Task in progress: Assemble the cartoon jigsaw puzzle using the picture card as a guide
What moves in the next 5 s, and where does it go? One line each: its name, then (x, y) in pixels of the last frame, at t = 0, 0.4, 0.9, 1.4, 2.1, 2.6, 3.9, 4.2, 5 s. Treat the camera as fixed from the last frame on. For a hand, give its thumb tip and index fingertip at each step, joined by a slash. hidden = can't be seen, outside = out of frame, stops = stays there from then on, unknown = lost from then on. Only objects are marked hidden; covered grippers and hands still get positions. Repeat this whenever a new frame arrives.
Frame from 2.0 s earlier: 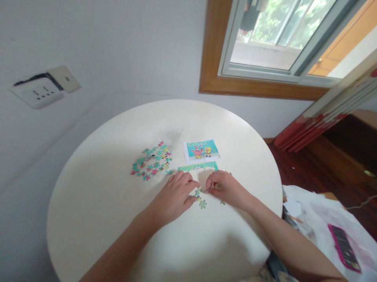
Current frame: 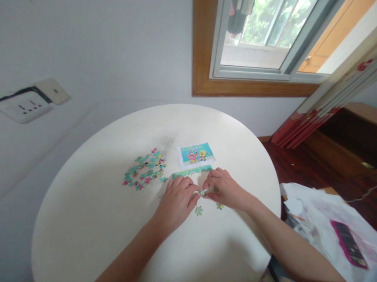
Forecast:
pale green jigsaw piece: (203, 193) (206, 191) (212, 189) stops
left hand: (198, 195)/(199, 193) (204, 189)/(203, 191) (210, 186)/(208, 187) (212, 186)/(209, 185) (210, 192)/(210, 186) (210, 191)/(211, 184) (209, 191)/(210, 185) (210, 190)/(211, 186) (181, 180)/(184, 174)
right hand: (206, 196)/(204, 190) (218, 192)/(213, 189) (222, 189)/(219, 194) (223, 189)/(219, 193) (223, 189)/(219, 193) (223, 189)/(220, 194) (222, 189)/(219, 194) (223, 189)/(220, 194) (221, 185)/(218, 190)

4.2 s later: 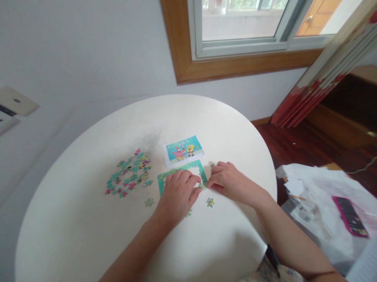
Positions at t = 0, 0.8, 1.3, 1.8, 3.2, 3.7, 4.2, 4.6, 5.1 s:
left hand: (199, 189)/(200, 184) (161, 185)/(165, 178) (159, 197)/(167, 192) (167, 206)/(172, 206) (184, 211)/(188, 208) (187, 212)/(193, 208) (139, 206)/(144, 198) (144, 207)/(148, 203) (144, 211)/(147, 210)
right hand: (212, 186)/(210, 191) (210, 183)/(207, 189) (203, 189)/(199, 191) (187, 222)/(191, 205) (223, 165)/(218, 165) (223, 169)/(217, 167) (222, 170)/(216, 168) (221, 170)/(216, 168) (219, 170)/(216, 168)

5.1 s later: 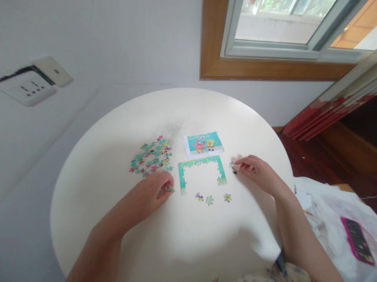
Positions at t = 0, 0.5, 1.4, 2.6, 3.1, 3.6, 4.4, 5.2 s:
pale green jigsaw piece: (171, 189) (190, 187) (199, 191) stops
jigsaw piece with purple and yellow marks: (200, 197) (200, 197) (200, 197) (200, 197) (205, 192) (204, 191) stops
left hand: (165, 192)/(168, 191) (185, 189)/(188, 185) (195, 193)/(196, 190) (198, 198)/(201, 191) (202, 196)/(200, 190) (194, 189)/(194, 193) (191, 191)/(194, 187) (194, 193)/(198, 189)
right hand: (239, 167)/(234, 165) (231, 169)/(226, 169) (200, 191)/(205, 190) (216, 180)/(214, 181) (213, 198)/(207, 199) (216, 194)/(211, 196) (234, 198)/(227, 196) (232, 199)/(231, 200)

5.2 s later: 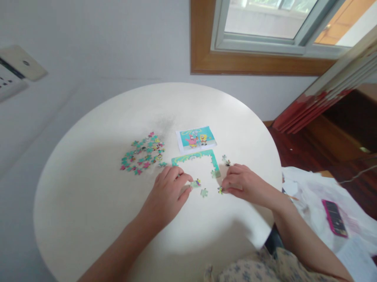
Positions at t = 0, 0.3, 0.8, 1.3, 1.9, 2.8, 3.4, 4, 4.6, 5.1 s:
yellow and green jigsaw piece: (221, 190) (214, 187) (212, 186) (202, 180) (202, 182) stops
left hand: (188, 187)/(192, 183) (191, 187)/(195, 182) (194, 187)/(195, 182) (195, 187)/(196, 182) (196, 187)/(195, 182) (181, 179)/(188, 174) (188, 187)/(191, 180) (194, 187)/(193, 182) stops
right hand: (225, 190)/(224, 191) (216, 190)/(219, 187) (215, 189)/(215, 186) (207, 182)/(206, 179) (205, 184)/(204, 182) (209, 182)/(205, 180) (206, 186)/(202, 179) (203, 185)/(203, 181) (206, 184)/(202, 182) (204, 187)/(203, 182)

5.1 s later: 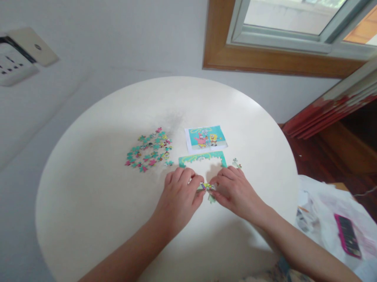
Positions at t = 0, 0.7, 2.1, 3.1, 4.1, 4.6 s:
left hand: (201, 191)/(202, 185) (201, 191)/(202, 186) (192, 187)/(198, 182) (196, 188)/(199, 184) (192, 185)/(196, 184) (192, 188)/(196, 183)
right hand: (213, 192)/(211, 186) (212, 191)/(211, 188) (211, 178)/(204, 180) (215, 178)/(207, 177) (216, 184)/(212, 182) (213, 183)/(214, 182)

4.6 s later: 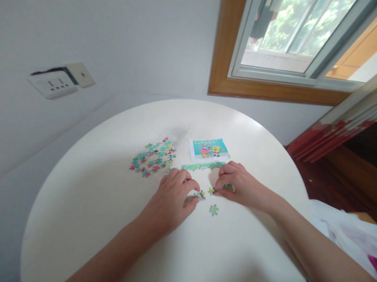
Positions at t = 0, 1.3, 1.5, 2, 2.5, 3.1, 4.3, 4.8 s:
left hand: (194, 198)/(199, 193) (194, 199)/(197, 194) (194, 200)/(198, 194) (190, 199)/(195, 193) (197, 198)/(201, 192) (199, 197)/(202, 192) (193, 196)/(197, 192) (187, 189)/(192, 186)
right hand: (216, 194)/(217, 193) (216, 195)/(213, 193) (216, 195)/(214, 193) (217, 196)/(215, 192) (220, 193)/(217, 192) (223, 189)/(217, 188) (255, 153)/(248, 152) (239, 167)/(231, 166)

